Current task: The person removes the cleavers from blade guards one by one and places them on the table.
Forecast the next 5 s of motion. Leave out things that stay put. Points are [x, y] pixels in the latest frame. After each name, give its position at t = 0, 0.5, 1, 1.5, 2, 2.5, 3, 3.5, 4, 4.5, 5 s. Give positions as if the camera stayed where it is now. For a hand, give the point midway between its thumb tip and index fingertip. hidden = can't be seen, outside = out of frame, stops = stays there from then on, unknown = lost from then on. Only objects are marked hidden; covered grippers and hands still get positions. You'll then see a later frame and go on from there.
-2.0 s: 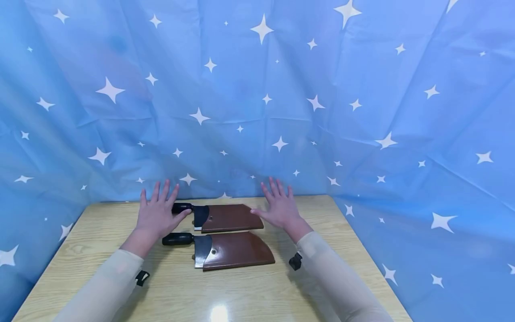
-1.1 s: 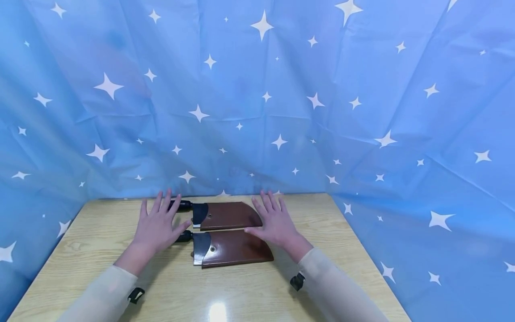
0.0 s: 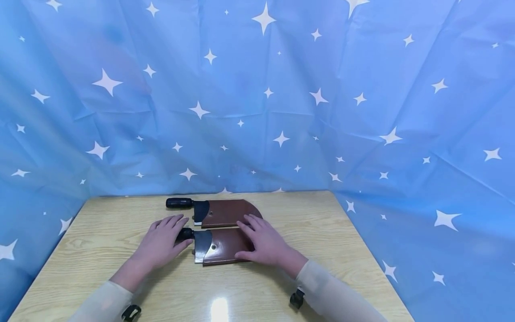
right hand: [242, 238] [237, 247] [231, 247] [226, 247] [225, 247] [226, 245] [228, 241] stops

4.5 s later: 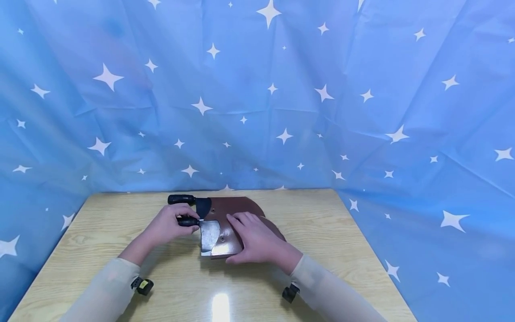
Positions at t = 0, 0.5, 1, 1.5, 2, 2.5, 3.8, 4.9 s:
brown leather blade guard: [245, 238] [246, 238] [249, 236] [255, 237] [256, 237] [256, 236] [257, 236] [261, 236]
left hand: [205, 225] [205, 225] [201, 225] [201, 224] [200, 224] [200, 221] [197, 223] [191, 223]
right hand: [233, 237] [233, 237] [236, 237] [241, 236] [243, 237] [244, 236] [246, 239] [250, 239]

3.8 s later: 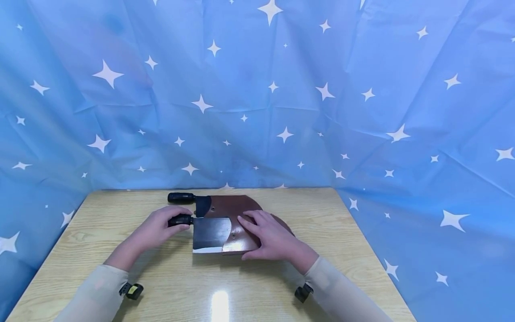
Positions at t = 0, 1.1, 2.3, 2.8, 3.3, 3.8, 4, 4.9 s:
black-handled cleaver: [207, 233] [202, 233] [198, 236] [197, 236] [195, 236] [193, 236] stops
brown leather blade guard: [257, 234] [261, 235] [263, 237] [264, 237] [265, 236] [267, 237] stops
left hand: [197, 221] [191, 222] [186, 224] [184, 224] [183, 224] stops
right hand: [246, 238] [250, 238] [251, 239] [252, 239] [254, 238] [254, 239] stops

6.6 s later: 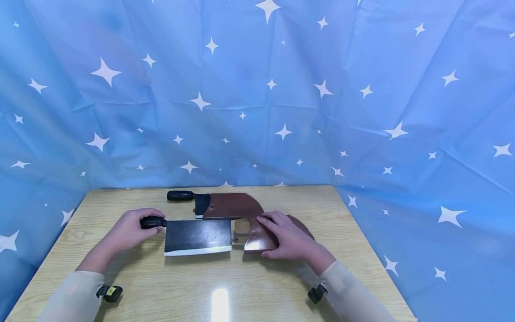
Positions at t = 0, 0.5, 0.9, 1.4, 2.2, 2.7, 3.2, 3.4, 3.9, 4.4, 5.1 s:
brown leather blade guard: [276, 234] [278, 238] [277, 239] [275, 241] [274, 247] stops
left hand: [169, 223] [168, 227] [168, 229] [168, 230] [167, 231] [172, 224] [179, 209] [182, 204] [192, 200] [198, 197] [200, 197]
right hand: [266, 236] [268, 239] [268, 241] [266, 243] [266, 243] [265, 240] [256, 225] [250, 219] [235, 209] [226, 209] [221, 210]

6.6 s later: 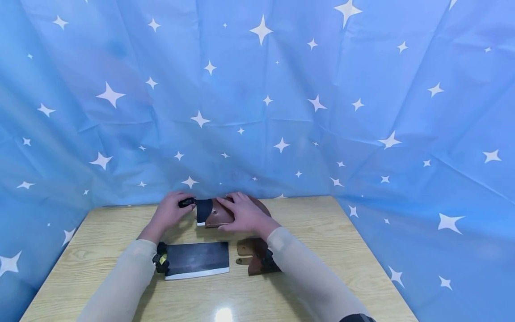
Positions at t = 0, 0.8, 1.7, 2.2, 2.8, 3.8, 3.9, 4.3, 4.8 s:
brown leather blade guard: [236, 212] [239, 210] [245, 208] [248, 208] [250, 209] stops
right hand: [223, 213] [227, 212] [231, 211] [237, 210] [241, 212] stops

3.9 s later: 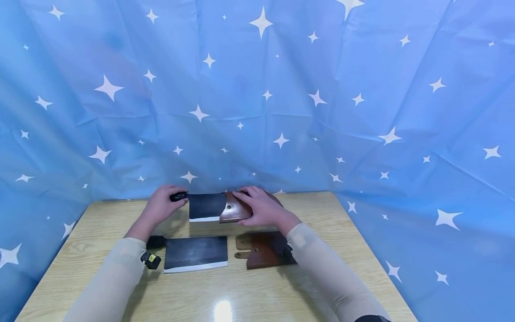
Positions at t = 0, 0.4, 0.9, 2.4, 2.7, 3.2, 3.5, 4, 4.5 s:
black-handled cleaver: [202, 206] [200, 207] [199, 207] [196, 207] [194, 207] stops
left hand: [193, 195] [191, 196] [190, 196] [186, 196] [185, 196] [184, 198] stops

